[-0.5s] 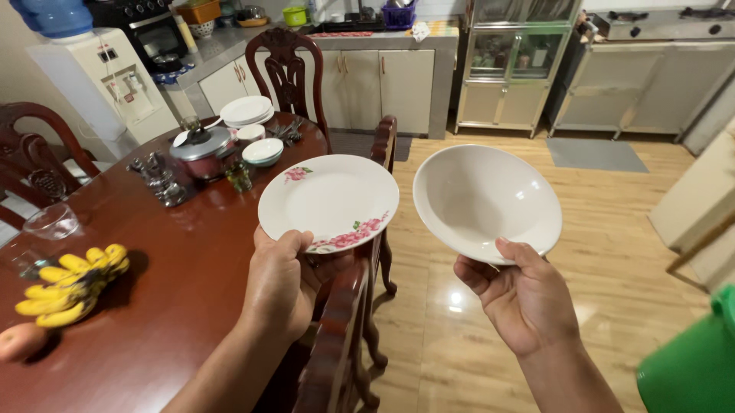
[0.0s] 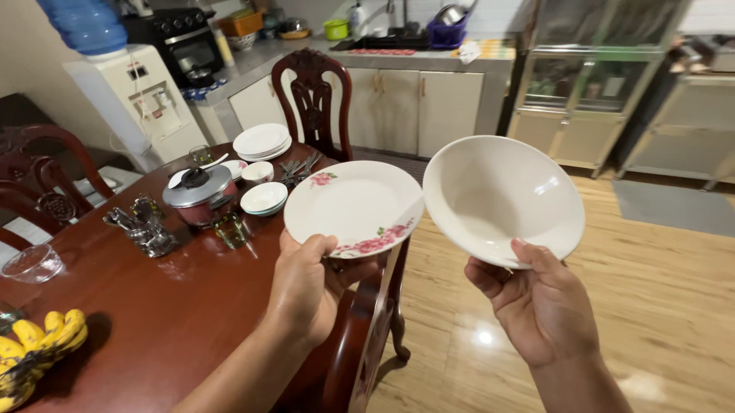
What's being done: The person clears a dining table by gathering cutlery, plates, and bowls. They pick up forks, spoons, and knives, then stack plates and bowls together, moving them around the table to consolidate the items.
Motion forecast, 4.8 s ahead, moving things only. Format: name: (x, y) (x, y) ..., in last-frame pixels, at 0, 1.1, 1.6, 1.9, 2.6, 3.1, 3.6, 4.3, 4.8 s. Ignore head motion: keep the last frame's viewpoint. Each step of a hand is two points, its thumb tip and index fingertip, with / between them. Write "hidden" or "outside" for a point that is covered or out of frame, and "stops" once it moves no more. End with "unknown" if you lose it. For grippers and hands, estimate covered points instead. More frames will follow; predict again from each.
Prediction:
small white plate with pink flowers: (354, 208) (349, 98) (259, 120) (236, 126) (219, 154) (222, 147) (230, 118) (215, 150) (212, 170)
large plain white bowl: (503, 202) (392, 44) (314, 68) (270, 123) (252, 177) (259, 199) (241, 203) stops
left hand: (330, 235)/(318, 217) (346, 111)/(330, 115) (270, 131)/(249, 140) (254, 137)/(233, 145) (234, 162)/(218, 168) (236, 156)/(222, 162) (240, 130)/(225, 134) (229, 156)/(222, 166) (227, 164)/(221, 184)
right hand: (520, 240)/(502, 224) (400, 74)/(392, 82) (323, 95)/(316, 102) (281, 142)/(276, 151) (247, 187)/(245, 196) (253, 205)/(245, 207) (237, 132)/(238, 141) (212, 147)/(207, 147) (208, 170)/(202, 170)

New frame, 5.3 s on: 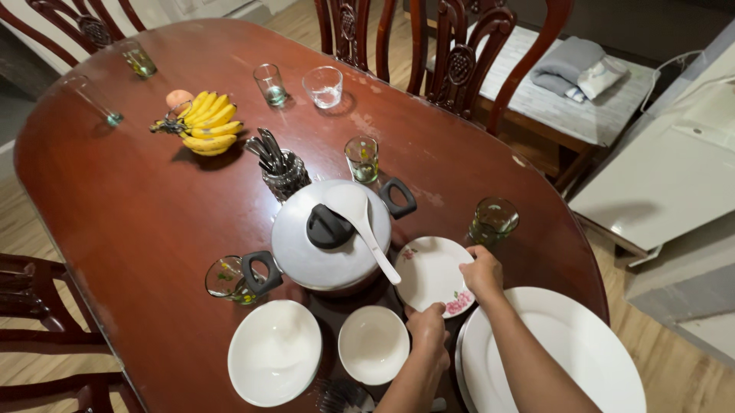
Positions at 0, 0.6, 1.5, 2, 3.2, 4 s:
clear glass bowl: (323, 87) (323, 87) (323, 87) (323, 87) (333, 93) (268, 107)
left hand: (442, 305)/(414, 298) (440, 304)/(411, 297) (286, 238)/(282, 207) (252, 135)/(251, 111) (326, 97)/(327, 98) (246, 108)/(262, 97)
right hand: (460, 265)/(467, 253) (458, 268)/(469, 249) (393, 192)/(402, 167) (303, 138)/(319, 121) (299, 139)/(319, 126) (271, 129)/(310, 110)

